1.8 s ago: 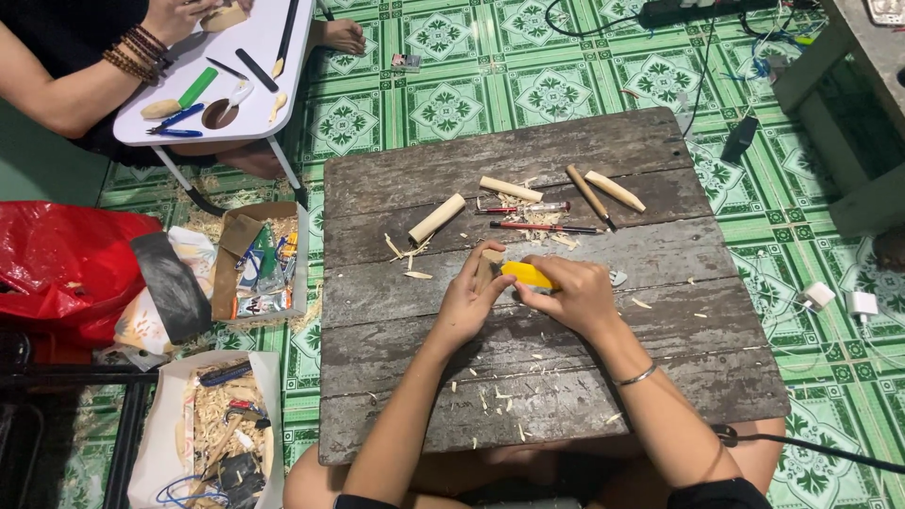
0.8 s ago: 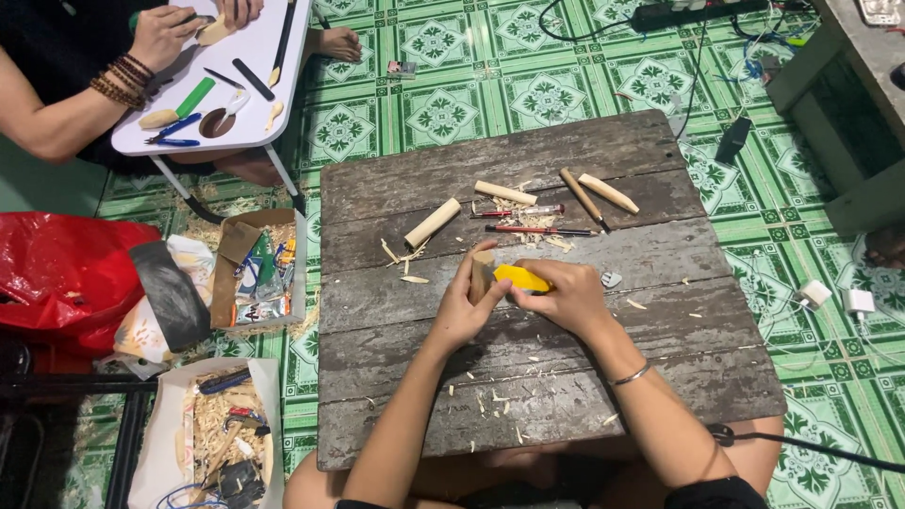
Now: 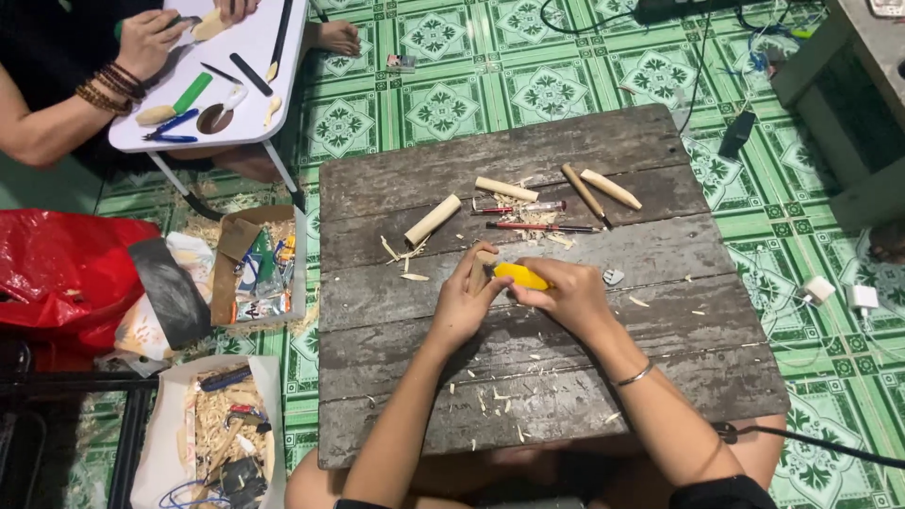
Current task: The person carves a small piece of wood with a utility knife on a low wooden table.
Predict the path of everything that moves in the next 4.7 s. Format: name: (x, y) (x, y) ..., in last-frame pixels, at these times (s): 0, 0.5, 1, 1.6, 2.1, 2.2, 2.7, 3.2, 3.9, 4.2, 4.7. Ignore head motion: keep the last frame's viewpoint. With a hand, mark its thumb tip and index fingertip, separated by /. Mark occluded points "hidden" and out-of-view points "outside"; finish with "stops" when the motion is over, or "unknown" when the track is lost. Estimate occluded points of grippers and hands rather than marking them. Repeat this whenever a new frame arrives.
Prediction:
left hand: (513, 280)/(497, 252) (513, 275)/(495, 249) (504, 267)/(486, 246) (517, 281)/(501, 251) (513, 275)/(497, 250) (517, 282)/(498, 244) (514, 285)/(499, 261) (522, 284)/(508, 248) (508, 274)/(489, 243) (486, 276)/(491, 245) (530, 288)/(513, 262)
right hand: (514, 289)/(523, 269) (511, 287)/(521, 268) (507, 283)/(514, 265) (516, 293)/(525, 270) (513, 281)/(521, 263) (520, 288)/(526, 269) (516, 290)/(522, 270) (513, 293)/(522, 269) (520, 279)/(528, 258) (534, 265)/(534, 268) (531, 260)/(547, 289)

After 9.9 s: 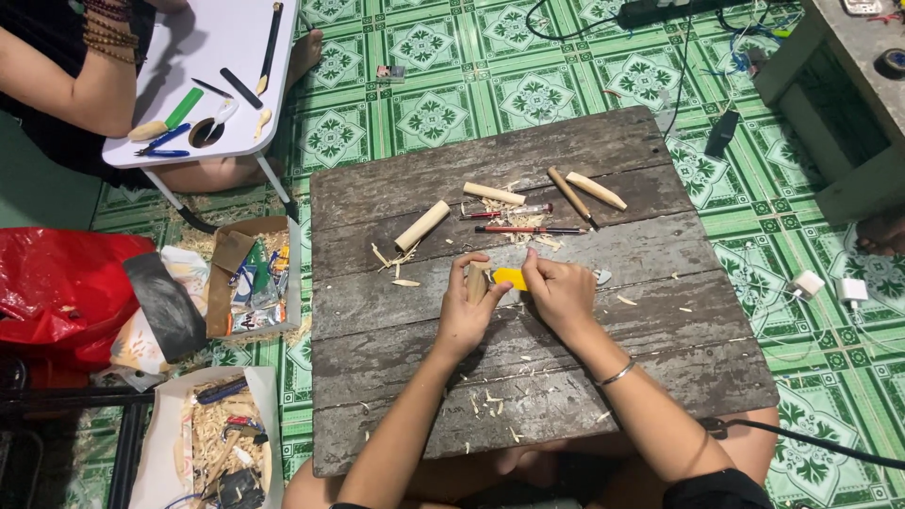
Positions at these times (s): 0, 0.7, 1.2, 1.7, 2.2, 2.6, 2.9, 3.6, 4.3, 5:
yellow utility knife: (513, 280) (515, 280) (520, 279) (521, 279) (523, 279) (517, 282) (517, 283) (530, 270) (519, 274) (521, 281)
right hand: (524, 256)/(539, 292) (523, 253)/(535, 292) (526, 250)/(547, 287) (532, 253)/(545, 287) (532, 250)/(550, 288) (531, 255)/(546, 290) (533, 257)/(544, 295) (542, 247)/(552, 289) (532, 252)/(543, 291) (532, 252)/(549, 288)

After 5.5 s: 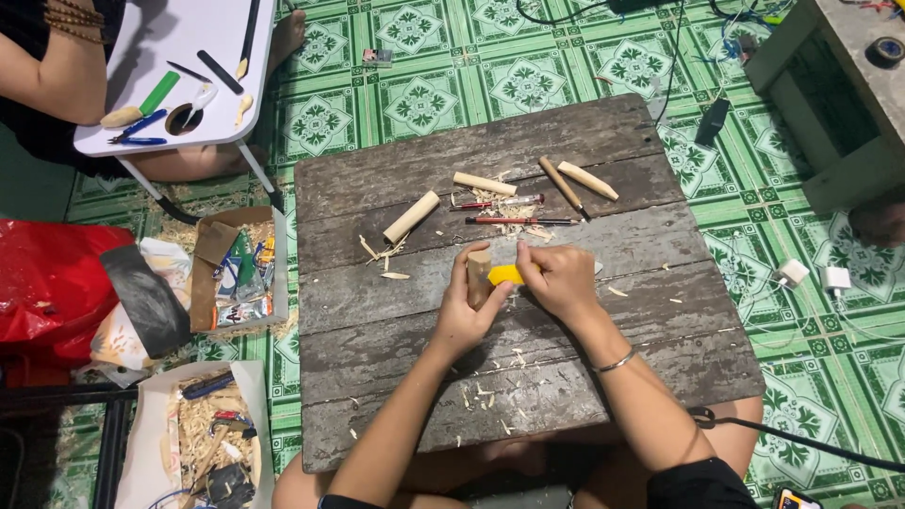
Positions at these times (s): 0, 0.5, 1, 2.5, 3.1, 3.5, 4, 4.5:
yellow utility knife: (509, 274) (509, 270) (510, 272) (509, 273) (514, 258) (492, 278) (497, 273) (518, 243)
short, partly carved wooden dowel: (477, 276) (474, 273) (476, 276) (476, 275) (470, 275) (453, 266) (458, 267) (460, 265)
left hand: (510, 284)/(489, 242) (514, 280)/(490, 254) (515, 283)/(488, 242) (509, 285)/(490, 253) (496, 274)/(473, 250) (443, 252)/(457, 227) (487, 275)/(469, 239) (465, 255)/(463, 232)
right hand: (517, 245)/(538, 279) (522, 243)/(536, 276) (517, 245)/(534, 278) (515, 246)/(530, 276) (527, 239)/(529, 275) (486, 291)/(489, 272) (495, 283)/(494, 265) (504, 258)/(517, 240)

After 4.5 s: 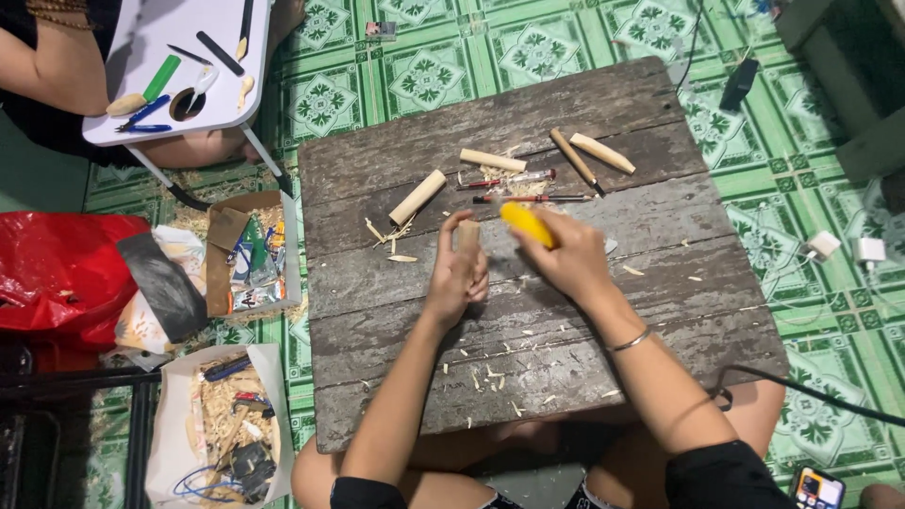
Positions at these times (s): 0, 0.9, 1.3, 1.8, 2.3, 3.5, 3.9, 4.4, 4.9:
yellow utility knife: (526, 223) (501, 247) (502, 258) (498, 233) (499, 260) (503, 252) (510, 256) (506, 255) (501, 256)
left hand: (471, 237)/(469, 213) (484, 248)/(465, 211) (495, 263)/(479, 220) (463, 238)/(442, 204) (482, 266)/(460, 200) (492, 264)/(458, 204) (493, 269)/(469, 202) (494, 256)/(474, 207) (502, 267)/(483, 209)
right hand: (512, 238)/(526, 220) (497, 258)/(503, 237) (494, 273)/(499, 248) (494, 245)/(504, 223) (490, 275)/(499, 251) (496, 265)/(502, 241) (502, 269)/(509, 247) (499, 266)/(502, 243) (496, 273)/(501, 247)

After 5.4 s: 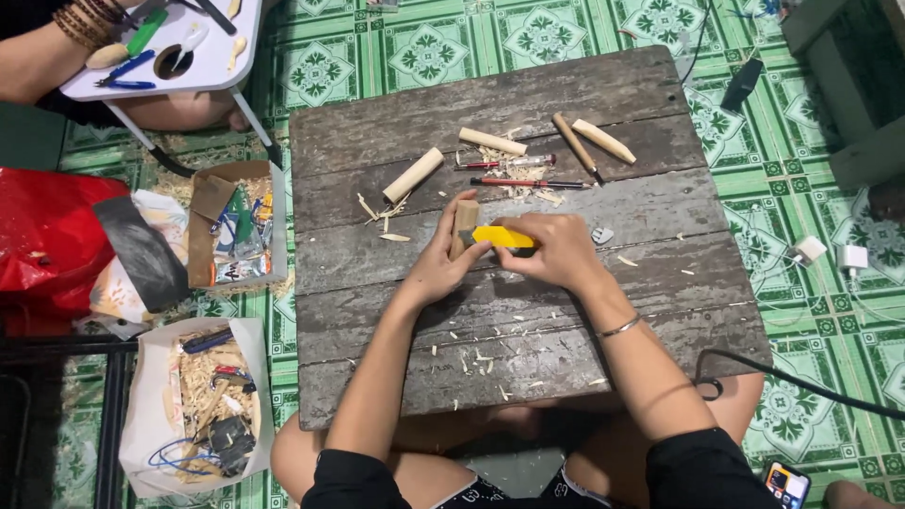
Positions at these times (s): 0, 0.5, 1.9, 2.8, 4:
left hand: (490, 245)/(477, 190) (491, 244)/(470, 186) (490, 223)/(472, 191) (491, 243)/(467, 189) (503, 251)/(484, 199)

